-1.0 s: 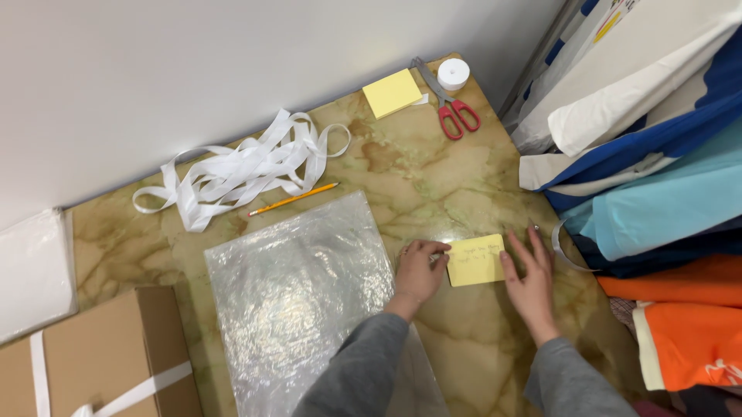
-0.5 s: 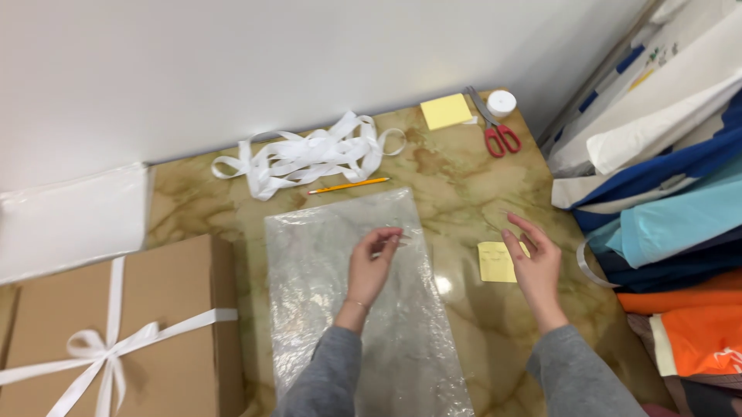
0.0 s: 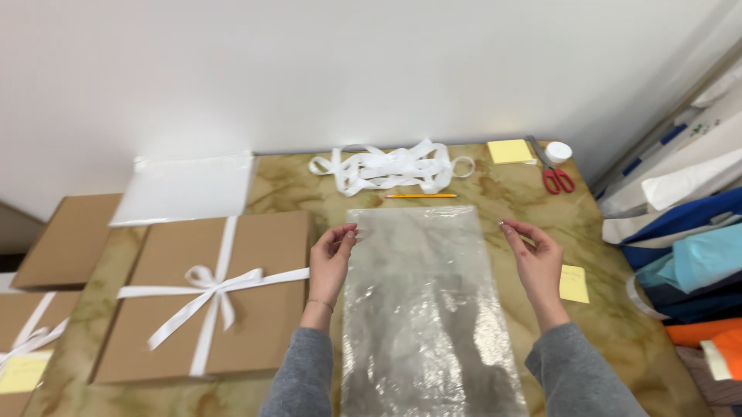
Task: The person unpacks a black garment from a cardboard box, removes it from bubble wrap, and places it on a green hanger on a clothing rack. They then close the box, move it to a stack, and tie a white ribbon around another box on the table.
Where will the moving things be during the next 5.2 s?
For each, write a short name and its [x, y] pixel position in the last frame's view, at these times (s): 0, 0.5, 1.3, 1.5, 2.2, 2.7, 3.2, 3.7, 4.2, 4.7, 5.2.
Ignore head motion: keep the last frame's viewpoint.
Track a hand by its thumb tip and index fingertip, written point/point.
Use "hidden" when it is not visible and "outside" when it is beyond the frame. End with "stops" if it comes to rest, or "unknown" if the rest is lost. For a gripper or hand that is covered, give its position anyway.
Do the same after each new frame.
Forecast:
white ribbon tied around a box: [218, 287] [218, 287] [226, 274] [225, 271] [220, 272] [230, 271] [218, 271] [235, 275] [231, 275] [219, 278] [226, 278]
left hand: [353, 234]/[356, 226] [181, 316]/[188, 302] [165, 300]/[170, 291] [198, 290]/[201, 281] [231, 279]/[230, 274] [229, 272]/[224, 268] [159, 254]/[143, 236] [242, 282]/[234, 281] [231, 278]/[231, 278] [215, 282]/[210, 281] [228, 282]/[222, 280]
right hand: [504, 228]/[508, 219] [341, 270]/[341, 267] [234, 295]/[253, 292] [244, 286]/[249, 290] [251, 222]/[252, 225] [250, 260]/[257, 249] [253, 265]/[262, 258] [251, 272]/[259, 262] stops

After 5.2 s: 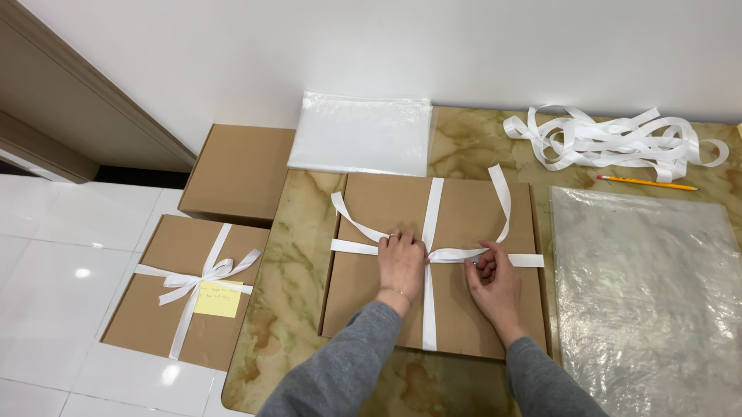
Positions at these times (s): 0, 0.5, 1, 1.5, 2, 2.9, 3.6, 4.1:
left hand: [426, 260]/[421, 257] [414, 261]/[408, 261] [412, 258]/[405, 257] [416, 253]/[411, 254] [414, 255]/[409, 256] [415, 240]/[414, 242] [418, 254]/[410, 253] [433, 238]/[429, 238]
right hand: [467, 263]/[481, 245] [467, 264]/[480, 244] [466, 263]/[478, 245] [439, 253]/[442, 239] [433, 257]/[432, 252] [422, 257]/[427, 243] [445, 259]/[457, 250] [446, 259]/[461, 241]

